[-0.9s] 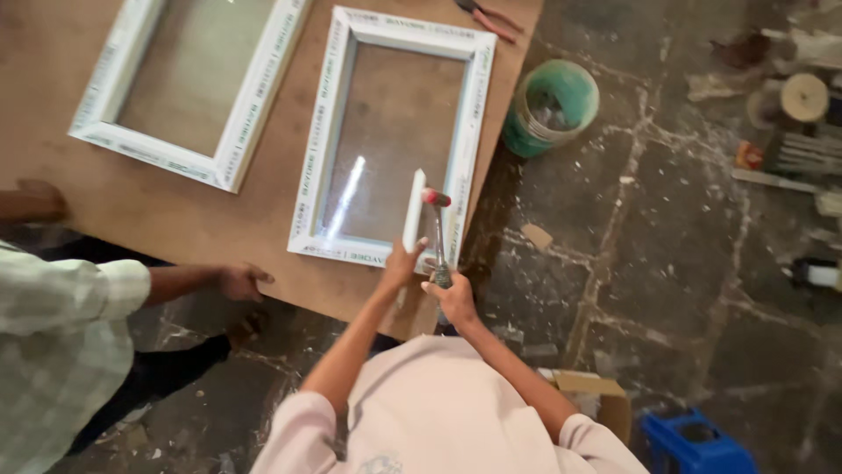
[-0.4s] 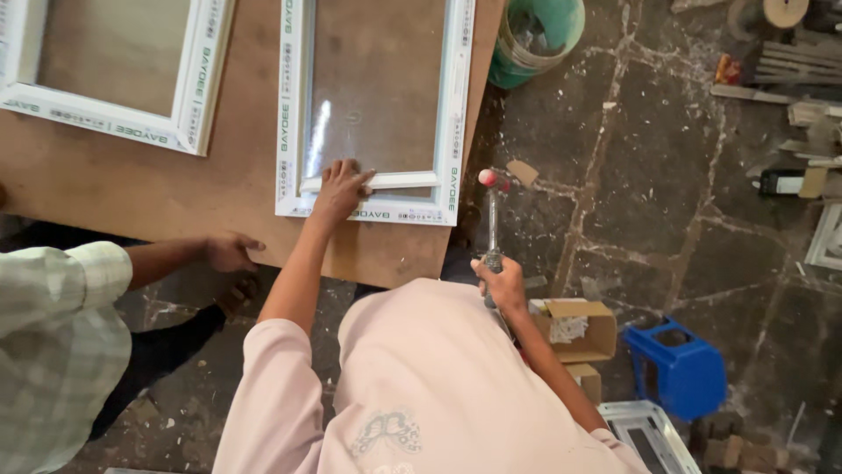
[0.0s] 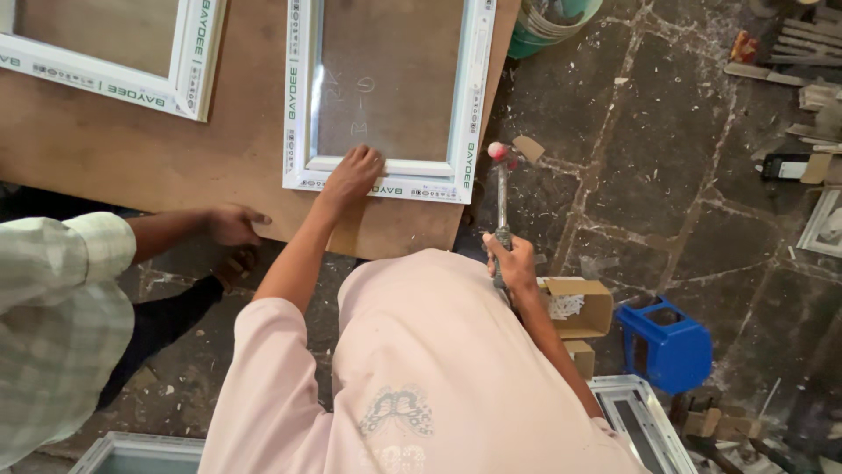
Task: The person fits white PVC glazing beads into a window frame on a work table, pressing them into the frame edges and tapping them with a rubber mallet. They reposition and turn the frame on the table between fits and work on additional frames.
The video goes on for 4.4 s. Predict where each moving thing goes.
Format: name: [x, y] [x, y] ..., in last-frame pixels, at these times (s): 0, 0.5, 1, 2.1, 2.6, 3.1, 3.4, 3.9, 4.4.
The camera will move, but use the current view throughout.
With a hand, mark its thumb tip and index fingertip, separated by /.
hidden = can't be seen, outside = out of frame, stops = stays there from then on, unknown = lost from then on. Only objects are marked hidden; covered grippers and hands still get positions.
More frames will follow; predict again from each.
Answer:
red-tipped rubber mallet: [501, 201] [500, 207] [486, 192] [488, 169] [460, 171] [438, 150] [391, 178] [374, 166] [431, 138]
left hand: [377, 174]/[384, 159] [379, 185]/[383, 170] [385, 188]/[387, 173] [399, 208]/[391, 171] [395, 196]/[391, 165] [349, 198]/[297, 177] [348, 198]/[292, 172] [349, 197]/[292, 172] [343, 195]/[288, 166]
right hand: [486, 237]/[489, 250] [494, 243]/[501, 260] [499, 239]/[505, 216] [521, 202]/[519, 184] [495, 209]/[491, 190] [480, 194]/[475, 180] [423, 203]/[416, 178] [404, 196]/[397, 175] [444, 207]/[455, 172]

